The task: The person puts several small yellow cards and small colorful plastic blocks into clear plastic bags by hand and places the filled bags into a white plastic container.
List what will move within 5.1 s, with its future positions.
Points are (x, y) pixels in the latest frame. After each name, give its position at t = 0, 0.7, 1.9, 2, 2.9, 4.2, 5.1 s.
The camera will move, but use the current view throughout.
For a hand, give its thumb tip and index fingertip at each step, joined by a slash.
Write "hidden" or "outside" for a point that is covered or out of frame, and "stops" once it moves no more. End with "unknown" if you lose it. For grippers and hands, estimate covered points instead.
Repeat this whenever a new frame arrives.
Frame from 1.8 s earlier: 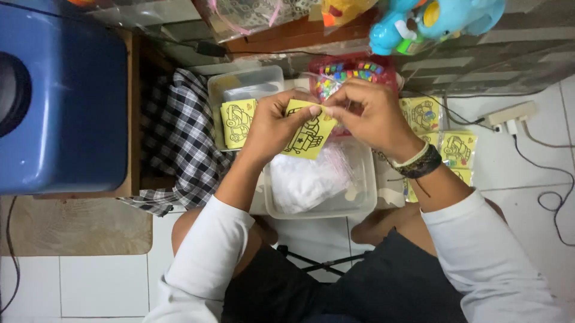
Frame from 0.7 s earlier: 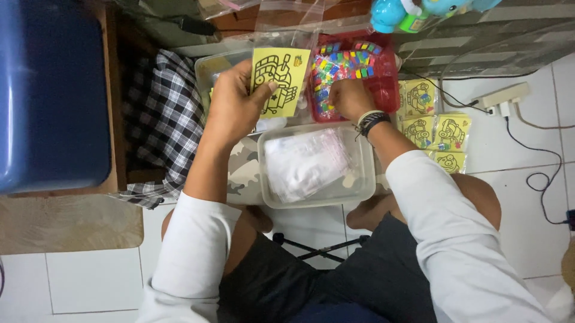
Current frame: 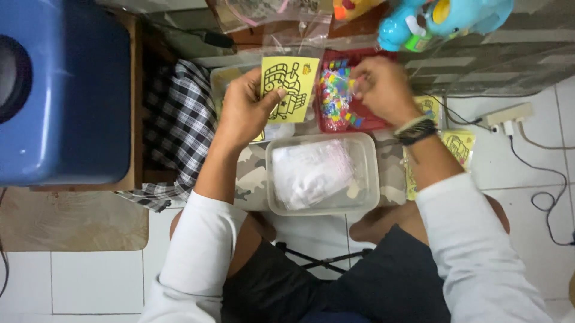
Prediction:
yellow card with tank drawing: (289, 89) (320, 94) (277, 70) (276, 71) (269, 66) (323, 93) (319, 92)
clear zip bag: (293, 69) (331, 77) (276, 51) (276, 53) (271, 52) (330, 77) (321, 70)
strip of small colorful blocks: (353, 85) (396, 61) (283, 87) (281, 89) (272, 86) (322, 107) (321, 108)
left hand: (285, 89)/(287, 81) (310, 99)/(307, 101) (270, 75)/(271, 65) (270, 77)/(271, 67) (264, 73)/(265, 62) (316, 98)/(317, 93) (314, 96)/(320, 79)
right hand: (360, 83)/(351, 80) (377, 57)/(374, 58) (317, 85)/(316, 80) (312, 93)/(306, 97) (313, 85)/(316, 86) (387, 53)/(355, 60) (342, 52)/(345, 60)

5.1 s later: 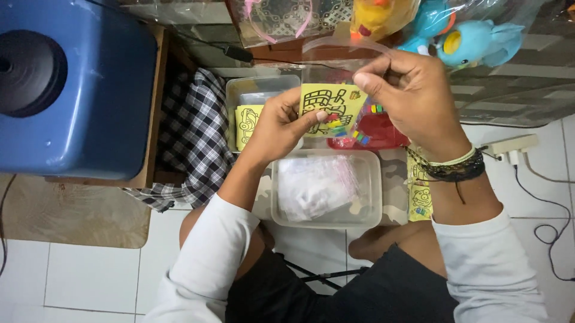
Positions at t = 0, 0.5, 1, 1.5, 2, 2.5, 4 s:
yellow card with tank drawing: (332, 109) (322, 114) (325, 120) (339, 121) (335, 117) (330, 121) hidden
clear zip bag: (335, 89) (327, 93) (328, 100) (344, 98) (337, 105) (330, 119) hidden
strip of small colorful blocks: (332, 125) (319, 123) (329, 130) (343, 134) (339, 127) (335, 133) hidden
left hand: (326, 113)/(333, 97) (316, 85)/(323, 83) (292, 82)/(294, 55) (329, 106)/(333, 92) (324, 100)/(328, 88) (320, 106)/(318, 101) (295, 108)/(293, 110)
right hand: (357, 74)/(359, 82) (339, 85)/(341, 94) (357, 78)/(350, 92) (373, 79)/(363, 82) (352, 105)/(352, 90) (353, 102)/(355, 102) unknown

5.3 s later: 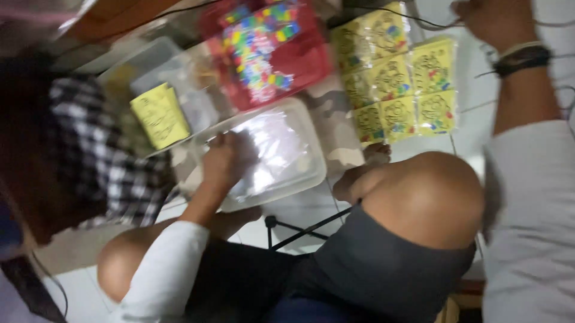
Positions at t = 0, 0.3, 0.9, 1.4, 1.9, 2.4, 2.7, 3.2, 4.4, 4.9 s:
clear zip bag: hidden hidden (247, 154) (223, 144) (178, 133) (196, 136) (145, 138) (24, 122) (5, 134) outside
yellow card with car drawing: (161, 117) (161, 117) (161, 117) (161, 117) (161, 117) (161, 117) (161, 117) (161, 117) (191, 113) (156, 107)
left hand: (251, 154)/(237, 139) (249, 154)/(247, 147) (238, 158)/(238, 152) (215, 163)/(216, 141) (197, 145)/(199, 139) (214, 145)/(214, 136) (138, 131)/(139, 125) (33, 137)/(36, 133) (7, 141)/(7, 138) outside

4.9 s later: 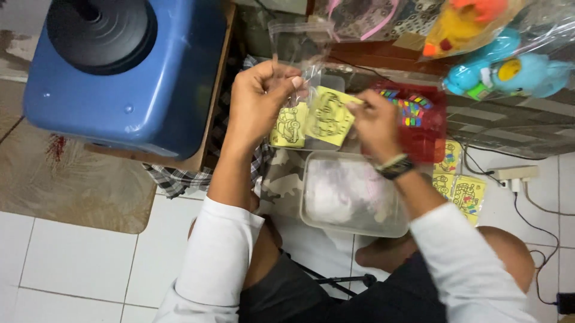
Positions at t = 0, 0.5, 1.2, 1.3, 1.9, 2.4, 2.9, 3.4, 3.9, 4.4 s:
clear zip bag: (301, 63) (390, 127) (413, 143) (410, 145) (407, 138) (413, 142) (415, 132) (412, 119) (387, 97) (384, 97)
yellow card with car drawing: (332, 116) (483, 89) (470, 95) (458, 99) (460, 91) (439, 117) (397, 144) (392, 134) (368, 113) (369, 113)
left hand: (303, 80)/(304, 76) (389, 127)/(389, 126) (416, 149)/(417, 143) (413, 148)/(413, 141) (406, 146)/(414, 122) (415, 147)/(414, 137) (417, 137)/(413, 135) (396, 141)/(395, 134) (375, 120)/(375, 112) (377, 119)/(375, 111)
right hand: (346, 103)/(351, 105) (543, 92)/(529, 113) (527, 95)/(517, 113) (514, 95)/(506, 111) (511, 89)/(509, 80) (479, 104)/(490, 86) (429, 135)/(435, 125) (430, 126)/(439, 129) (410, 126)/(407, 123) (394, 146)/(394, 140)

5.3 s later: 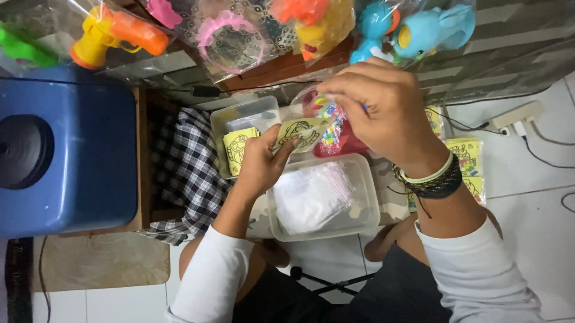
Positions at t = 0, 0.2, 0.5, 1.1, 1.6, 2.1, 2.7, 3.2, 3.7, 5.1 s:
clear zip bag: (305, 120) (307, 124) (310, 122) (288, 111) (240, 102) (236, 100) (237, 97) (240, 98) (239, 97) (293, 117)
yellow card with car drawing: (301, 135) (304, 137) (308, 140) (284, 126) (242, 119) (237, 117) (239, 117) (242, 117) (242, 116) (291, 131)
strip of small colorful blocks: (364, 109) (322, 114) (315, 118) (297, 136) (255, 127) (249, 126) (253, 126) (256, 126) (255, 126) (304, 136)
left hand: (295, 141)/(289, 143) (302, 142)/(297, 142) (307, 147)/(308, 134) (288, 135)/(288, 120) (243, 123)/(239, 121) (234, 122)/(232, 113) (239, 119)/(236, 116) (243, 120)/(240, 118) (240, 121)/(239, 112) (288, 139)/(286, 136)
right hand: (334, 91)/(319, 89) (328, 105)/(316, 107) (310, 112)/(309, 103) (301, 94)/(304, 94) (300, 119)/(299, 116) (302, 125)/(304, 109) (295, 126)/(294, 122) (299, 129)/(300, 123) (284, 131)/(291, 117) (297, 85)/(304, 88)

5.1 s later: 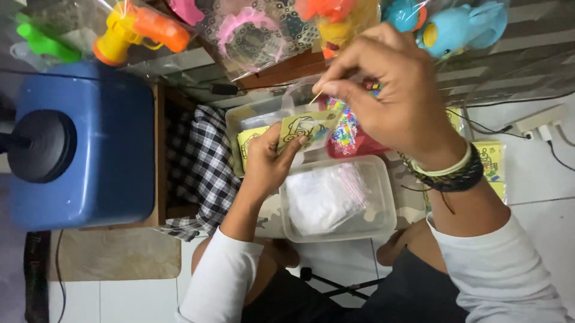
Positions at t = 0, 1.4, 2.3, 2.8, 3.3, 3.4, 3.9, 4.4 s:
clear zip bag: (309, 115) (298, 115) (315, 128) (318, 129) (310, 129) (311, 135) (319, 140) (328, 140)
yellow card with car drawing: (307, 130) (300, 132) (315, 148) (318, 145) (310, 140) (311, 140) (318, 140) (327, 140)
strip of small colorful blocks: (320, 135) (317, 140) (330, 153) (334, 153) (324, 148) (323, 147) (334, 146) (346, 146)
left hand: (303, 138)/(301, 135) (300, 125)/(303, 129) (292, 117)/(296, 104) (316, 136)/(311, 114) (304, 129)/(300, 111) (307, 130)/(304, 114) (303, 129)/(299, 125) (306, 124)/(305, 126)
right hand: (318, 82)/(326, 86) (313, 106)/(325, 50) (331, 112)/(334, 126) (341, 102)/(336, 114) (320, 127)/(318, 109) (324, 126)/(321, 111) (330, 122)/(334, 122) (341, 123)/(345, 122)

